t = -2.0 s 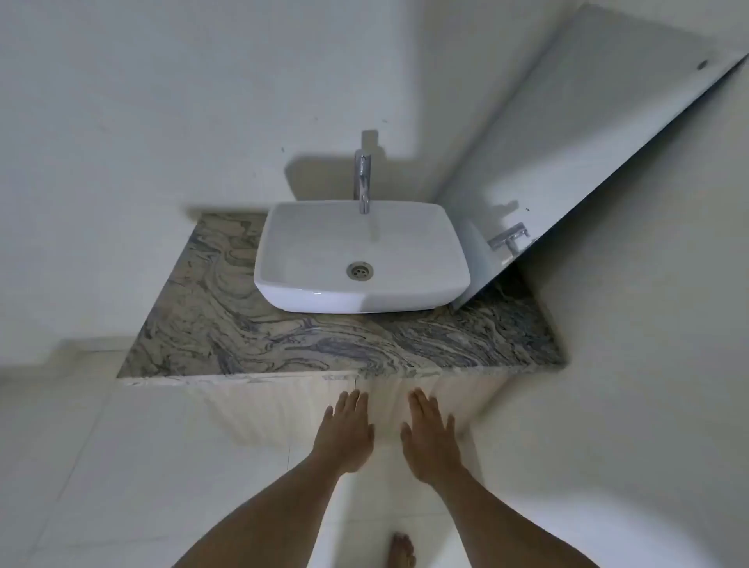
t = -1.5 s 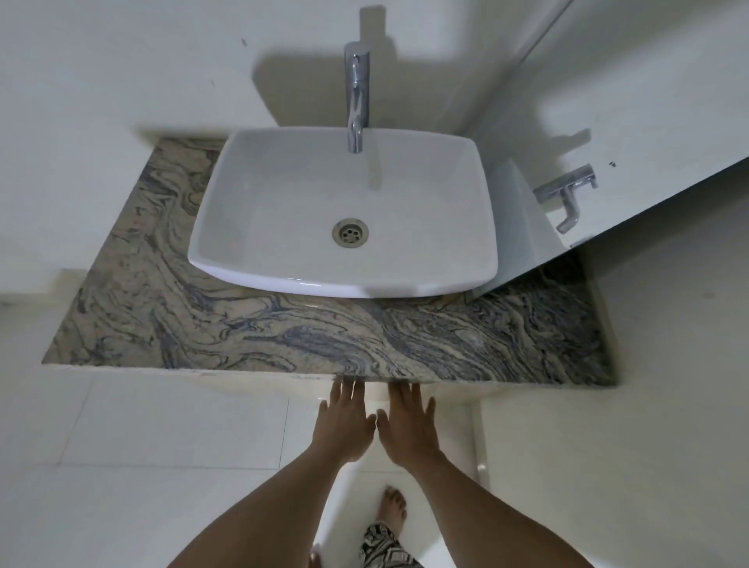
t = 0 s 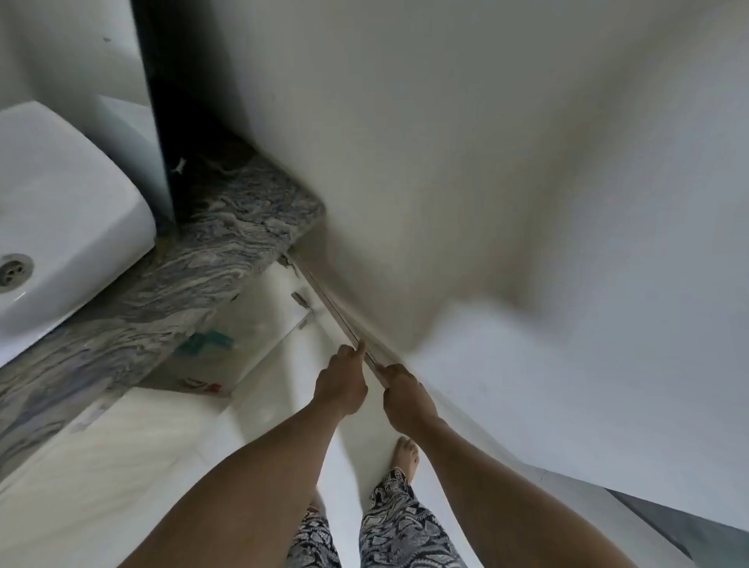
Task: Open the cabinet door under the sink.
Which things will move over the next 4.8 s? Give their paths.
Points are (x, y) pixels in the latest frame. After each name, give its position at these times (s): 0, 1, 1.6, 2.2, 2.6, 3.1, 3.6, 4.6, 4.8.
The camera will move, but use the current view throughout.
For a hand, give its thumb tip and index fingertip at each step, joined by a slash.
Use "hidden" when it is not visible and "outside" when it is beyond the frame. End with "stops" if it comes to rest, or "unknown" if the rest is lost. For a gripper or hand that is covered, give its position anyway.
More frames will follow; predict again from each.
wood-grain cabinet door: (337, 322) (350, 308) stops
wood-grain cabinet door: (111, 463) (111, 463) (111, 463) (114, 473) (119, 485) (121, 519) outside outside outside
left hand: (354, 376)/(361, 339) (275, 383)/(251, 354) (115, 461)/(67, 441) (125, 494)/(107, 447) (142, 526)/(116, 486) outside outside outside (142, 559)/(87, 530)
right hand: (396, 388)/(377, 361) (325, 359)/(307, 336) (138, 435)/(111, 404) (160, 442)/(126, 437) (160, 452)/(144, 463) outside outside (149, 522)/(110, 508) (191, 467)/(159, 447)

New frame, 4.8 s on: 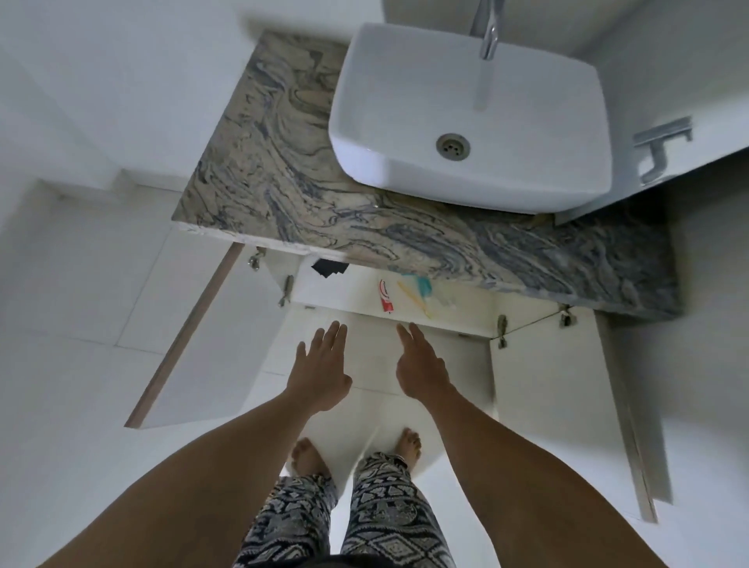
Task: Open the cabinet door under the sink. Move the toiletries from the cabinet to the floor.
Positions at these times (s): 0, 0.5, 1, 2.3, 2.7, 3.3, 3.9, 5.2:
Pepsodent toothpaste tube: (385, 295) (385, 295) (385, 295) (391, 301) (387, 305) (394, 360) (386, 375) (389, 382)
yellow toothbrush: (413, 297) (413, 297) (413, 297) (397, 284) (403, 296) (409, 346) (399, 361) (390, 361)
left hand: (342, 372)/(340, 322) (405, 360)/(399, 321) (395, 343)/(388, 314) (390, 291)/(377, 289) (387, 291)/(378, 287) (391, 343)/(391, 338) (381, 360)/(378, 350) (380, 350)/(377, 341)
right hand: (407, 360)/(402, 325) (460, 349)/(455, 325) (440, 334)/(440, 320) (405, 285)/(404, 280) (401, 287)/(400, 280) (407, 338)/(405, 333) (405, 358)/(403, 351) (393, 351)/(394, 349)

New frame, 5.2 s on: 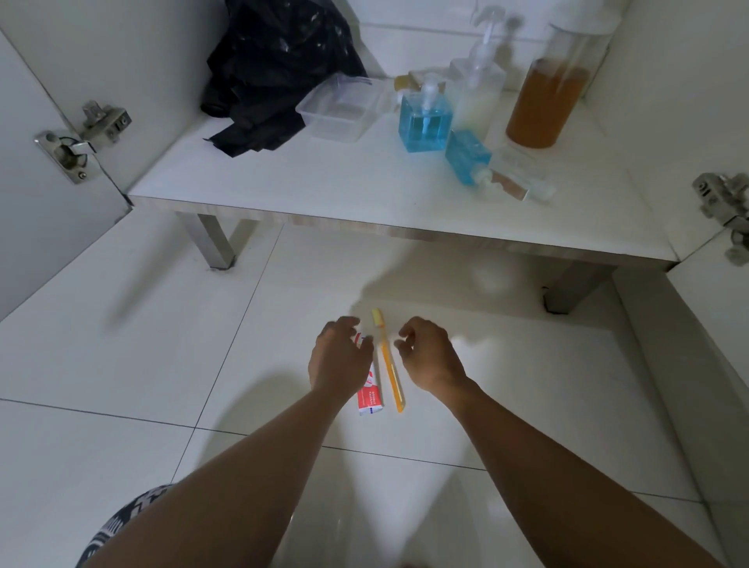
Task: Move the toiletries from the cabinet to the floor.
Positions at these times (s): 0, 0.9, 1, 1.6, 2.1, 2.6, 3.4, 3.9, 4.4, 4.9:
small blue pump bottle: (468, 159) (472, 155) (476, 162) (539, 273) (477, 341) (465, 343) stops
small clear pump bottle: (518, 177) (521, 183) (518, 183) (569, 272) (523, 341) (533, 344) stops
square blue soap dispenser: (425, 122) (425, 122) (425, 122) (425, 122) (425, 122) (425, 122) (425, 122) (427, 128) (446, 194) (556, 347)
frosted white soap dispenser: (475, 94) (475, 94) (475, 94) (475, 94) (475, 94) (475, 94) (475, 94) (478, 103) (520, 165) (662, 331)
left hand: (365, 334)/(356, 317) (477, 196)/(495, 179) (477, 204)/(494, 188) (588, 203)/(559, 205) (489, 314)/(479, 311) (503, 321)/(477, 297) (450, 162)/(387, 109) (440, 145)/(402, 111) (468, 222)/(424, 173) (596, 394)/(541, 326)
right hand: (399, 340)/(401, 336) (525, 204)/(545, 181) (529, 207)/(544, 188) (580, 221)/(589, 212) (532, 318)/(566, 330) (542, 305)/(571, 325) (468, 137)/(512, 131) (454, 109)/(488, 105) (491, 191)/(539, 165) (613, 354)/(675, 335)

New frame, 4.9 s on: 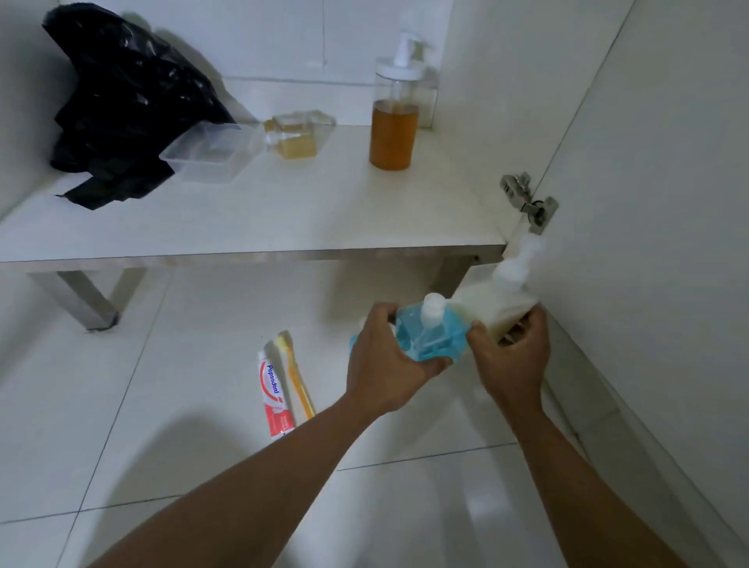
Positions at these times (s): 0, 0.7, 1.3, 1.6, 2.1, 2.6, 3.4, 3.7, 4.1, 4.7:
square blue soap dispenser: (429, 331) (399, 397) (394, 407) stops
frosted white soap dispenser: (494, 299) (468, 372) (453, 385) stops
yellow sponge block: (272, 125) (272, 125) (272, 125) (272, 125) (272, 125) (272, 125) (302, 157) (308, 199) (301, 312) (318, 340)
small yellow pump bottle: (295, 138) (295, 138) (295, 138) (295, 138) (295, 138) (316, 143) (331, 142) (346, 189) (341, 276) (355, 314)
left hand: (456, 361)/(408, 315) (414, 418)/(383, 380) (414, 305)/(385, 284) (338, 225)/(324, 214) (303, 180)/(273, 143) (290, 157)/(265, 111) (292, 170)/(292, 156) (303, 217)/(291, 185) (305, 328)/(285, 307) (335, 340)/(297, 334)
right hand: (467, 325)/(505, 300) (449, 393)/(484, 374) (446, 257)/(459, 250) (366, 221)/(380, 212) (300, 174)/(317, 126) (306, 154)/(321, 121) (314, 148)/(340, 127) (357, 165)/(360, 159) (318, 287)/(344, 242) (340, 307)/(364, 301)

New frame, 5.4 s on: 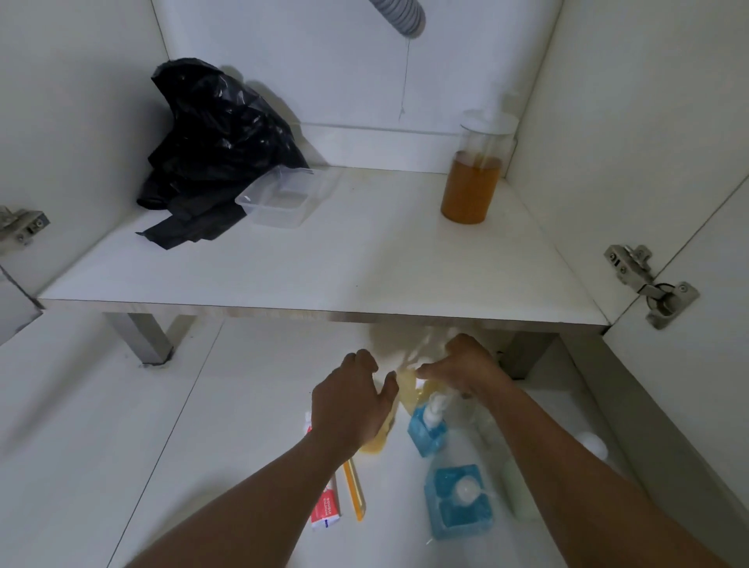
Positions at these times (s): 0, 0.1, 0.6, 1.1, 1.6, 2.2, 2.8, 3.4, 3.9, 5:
tall amber pump bottle: (475, 173) (475, 173) (475, 173) (475, 173) (467, 193) (427, 297) (384, 452) (402, 477) (393, 448) (393, 448)
left hand: (397, 366)/(374, 360) (410, 346)/(395, 348) (454, 273)/(441, 247) (483, 241)/(435, 173) (470, 252)/(434, 198) (437, 369)/(385, 295) (403, 510)/(372, 438) (388, 463)/(371, 412) (320, 290)/(288, 267) (257, 227)/(246, 236)
right hand: (414, 370)/(440, 364) (417, 362)/(443, 362) (478, 251)/(500, 255) (463, 182)/(495, 173) (470, 204)/(485, 197) (413, 346)/(456, 283) (388, 475)/(381, 390) (439, 467)/(400, 382) (339, 308)/(337, 281) (299, 232)/(308, 243)

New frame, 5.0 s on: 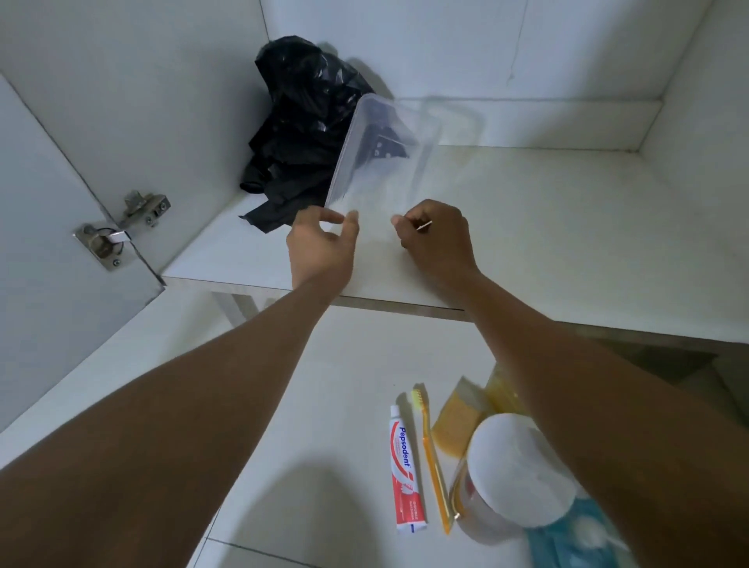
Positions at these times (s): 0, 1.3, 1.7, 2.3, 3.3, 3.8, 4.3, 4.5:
clear plastic container: (380, 164) (352, 387) (359, 380) (359, 380) (359, 380) hidden hidden hidden
black plastic bag: (304, 129) (304, 129) (304, 129) (304, 129) (277, 154) (192, 368) (185, 450) (175, 494)
left hand: (353, 212)/(341, 222) (323, 431)/(304, 416) (329, 358)/(305, 342) (310, 224)/(279, 210) (288, 230)/(213, 161) (203, 434)/(189, 398) (199, 525)/(192, 458) (211, 501)/(207, 452)
right hand: (397, 218)/(404, 231) (373, 438)/(387, 403) (350, 391)/(355, 358) (348, 207)/(360, 198) (300, 189)/(294, 193) (221, 409)/(204, 420) (230, 468)/(210, 428) (218, 485)/(210, 438)

